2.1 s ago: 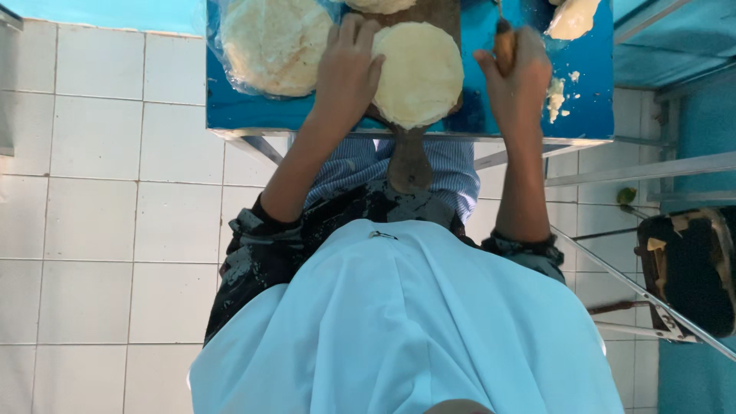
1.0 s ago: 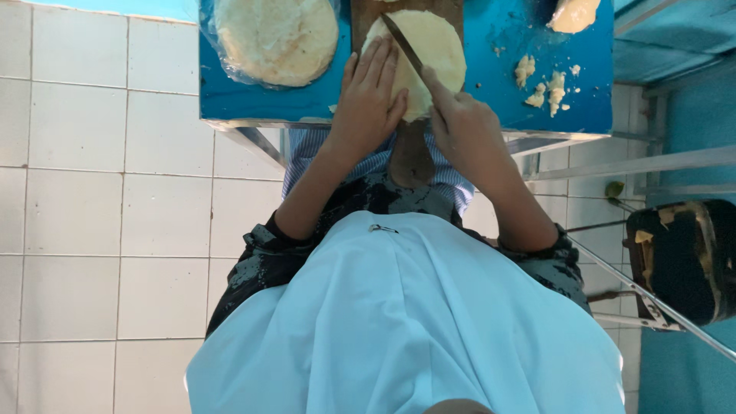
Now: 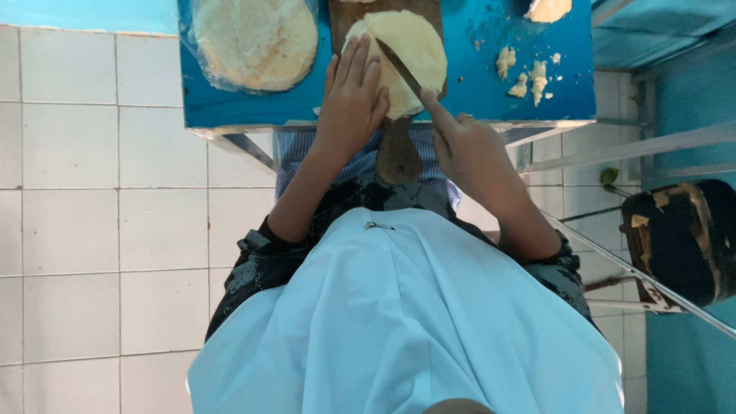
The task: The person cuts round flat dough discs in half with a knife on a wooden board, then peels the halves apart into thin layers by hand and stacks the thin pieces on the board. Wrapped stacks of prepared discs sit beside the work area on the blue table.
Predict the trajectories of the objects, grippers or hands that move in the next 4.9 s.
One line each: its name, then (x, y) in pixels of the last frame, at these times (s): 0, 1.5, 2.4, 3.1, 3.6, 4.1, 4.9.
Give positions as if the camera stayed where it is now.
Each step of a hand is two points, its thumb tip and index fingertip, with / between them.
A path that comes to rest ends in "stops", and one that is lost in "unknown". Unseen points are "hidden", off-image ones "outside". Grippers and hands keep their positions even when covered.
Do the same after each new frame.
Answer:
knife with wooden handle: (419, 91) (431, 114) (429, 111) (476, 47) (473, 49) stops
stack of thin dough sheets: (396, 63) (396, 63) (396, 63) (396, 63) (394, 67) (433, 56) (484, 53)
half-round dough stack: hidden hidden hidden hidden hidden (370, 78) (387, 71)
left hand: (383, 89)/(374, 61) (374, 89)/(375, 68) (379, 91)/(381, 71) (365, 80)/(356, 51) (365, 56)/(351, 27) (366, 52)/(358, 32) (364, 51)/(353, 25)
right hand: (430, 127)/(423, 82) (438, 155)/(432, 111) (443, 162)/(441, 118) (462, 84)/(488, 35) (384, 48)/(369, 1) (430, 37)/(430, 11) (487, 40)/(503, 14)

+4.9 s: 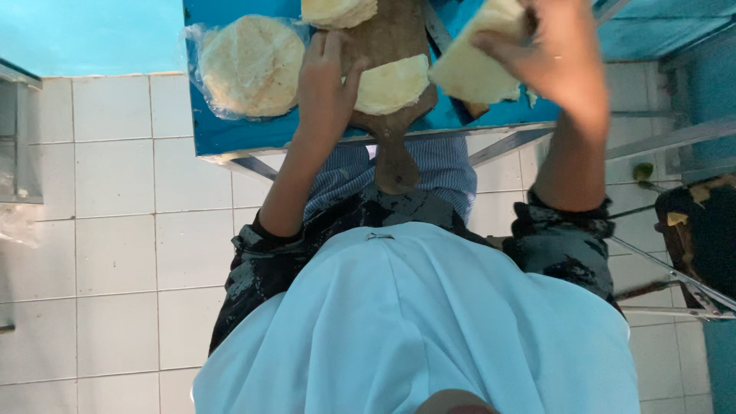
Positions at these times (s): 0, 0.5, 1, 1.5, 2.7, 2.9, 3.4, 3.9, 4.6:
knife with wooden handle: (445, 52) (447, 52) (448, 52) (495, 46) (452, 102) (432, 112) (417, 114) stops
stack of thin dough sheets: (478, 60) (391, 86) (393, 85) (395, 85) (395, 87) stops
left hand: (367, 69)/(354, 46) (369, 75)/(359, 53) (374, 77)/(360, 59) (393, 97)/(363, 65) (401, 118)/(360, 78) (415, 134)/(386, 80) (418, 136)/(394, 92) stops
right hand: (485, 46)/(499, 20) (414, 67)/(420, 26) (447, 74)/(466, 32) (490, 70)/(500, 35) (489, 145)/(486, 98) (464, 159)/(454, 108) (458, 161)/(447, 112) (450, 161)/(443, 113) (455, 159)/(445, 107)

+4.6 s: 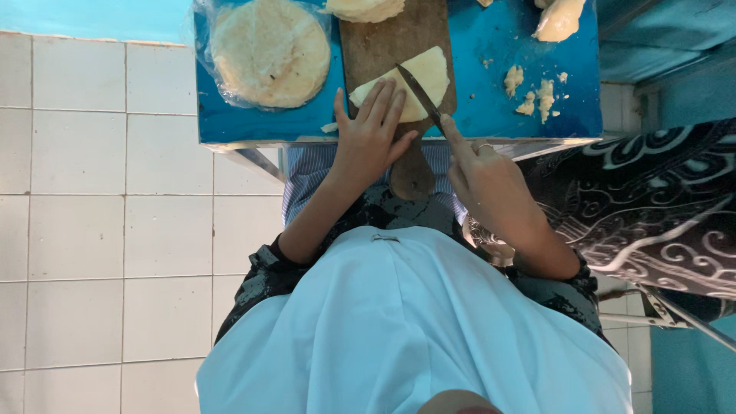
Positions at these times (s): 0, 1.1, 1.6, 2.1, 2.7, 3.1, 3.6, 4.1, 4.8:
knife with wooden handle: (437, 118) (509, 77) (564, 37) outside (438, 119) (438, 119) (431, 107) (438, 120) (435, 122)
right hand: (454, 165)/(450, 112) (518, 112)/(520, 69) unknown

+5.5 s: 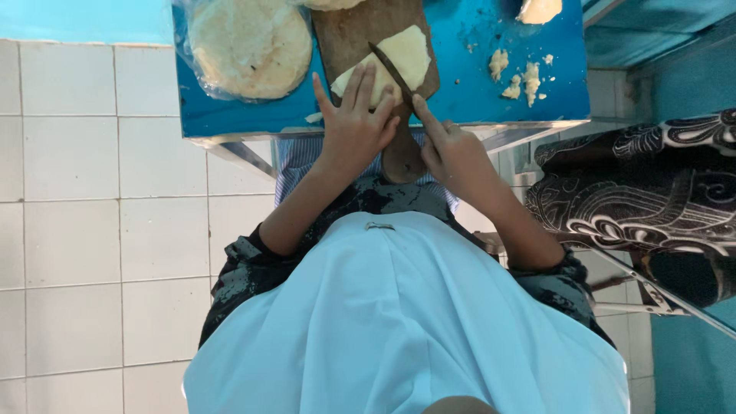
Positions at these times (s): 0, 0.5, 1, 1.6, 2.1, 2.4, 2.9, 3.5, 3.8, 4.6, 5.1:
knife with wooden handle: (409, 97) (523, 83) (445, 8) stops
stack of thin dough sheets: (404, 60) (404, 60) (402, 59) (424, 47) (457, 35) (460, 29) (394, 62) (368, 64) (361, 67) (326, 64) (338, 66)
quarter wedge of layered dough: (363, 83) (363, 83) (372, 86) (368, 55) outside outside stops
wooden paddle cutting board: (377, 55) (377, 55) (377, 55) (377, 55) (377, 55) (377, 57) (393, 78) stops
thin dough layer: hidden hidden hidden hidden hidden hidden hidden hidden (424, 30) (398, 41) (398, 41)
left hand: (393, 119)/(388, 91) (398, 120)/(383, 87) (376, 90)/(354, 62) (364, 49)/(346, 25) (397, 68)/(396, 45) (421, 166)/(412, 148) (338, 103)/(360, 93) (363, 96)/(365, 63) (349, 90)/(349, 62) (315, 91)/(310, 62) (325, 96)/(325, 63)
right hand: (428, 149)/(422, 99) (513, 119)/(532, 69) (412, 78)/(399, 26) (425, 65)/(423, 31) (449, 51)/(457, 1) (455, 44)/outside (404, 82)/(414, 24) (391, 87)/(406, 55) (449, 30)/(470, 2) (426, 63)/(425, 19) (435, 62)/(439, 19)

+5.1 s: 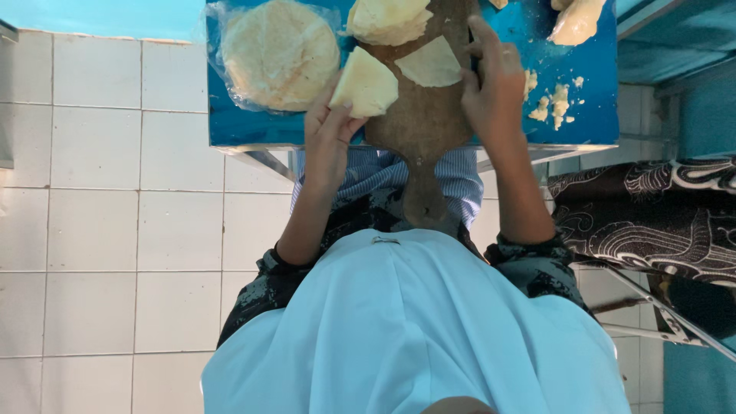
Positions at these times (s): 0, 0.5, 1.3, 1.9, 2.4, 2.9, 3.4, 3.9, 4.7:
stack of thin dough sheets: (366, 84) (396, 92) (370, 86) (360, 84) (362, 83) (360, 84) (360, 86) (358, 86) (398, 94)
thin dough layer: hidden hidden (458, 57) (430, 74) stops
left hand: (347, 103)/(348, 69) (379, 120)/(387, 75) (353, 98)/(353, 70) (345, 95)/(347, 66) (346, 95)/(346, 66) (343, 94)/(344, 66) (343, 95)/(345, 67) (342, 96)/(342, 68) (385, 116)/(387, 75)
right hand: (459, 73)/(466, 32) (393, 116)/(401, 73) (461, 66)/(468, 38) (423, 101)/(421, 70) (461, 88)/(474, 52) (456, 84)/(475, 44) (458, 83)/(482, 38) (416, 98)/(423, 55) (394, 122)/(410, 94)

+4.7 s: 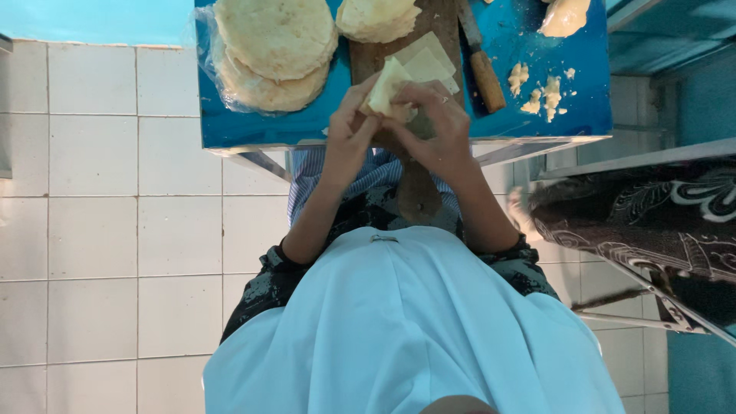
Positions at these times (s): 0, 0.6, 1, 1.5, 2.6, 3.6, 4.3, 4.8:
stack of thin dough sheets: (389, 91) (375, 98) (354, 93) stops
thin dough layer: hidden (419, 91) (410, 104) (455, 80) (430, 121) (421, 91) stops
thin dough layer: hidden hidden hidden hidden hidden hidden (342, 78) (349, 93)
left hand: (379, 114)/(380, 74) (364, 98)/(361, 66) (394, 111)/(391, 78) (388, 97)/(402, 84) (419, 123)/(426, 114) (346, 90)/(357, 65) (336, 79)/(334, 60) (357, 102)/(353, 81)
right hand: (389, 120)/(403, 92) (442, 85)/(460, 55) (418, 110)/(440, 74) (454, 87)/(475, 61) (436, 133)/(452, 72) (460, 119)/(453, 92) (432, 111)/(424, 88) (420, 122)/(441, 77)

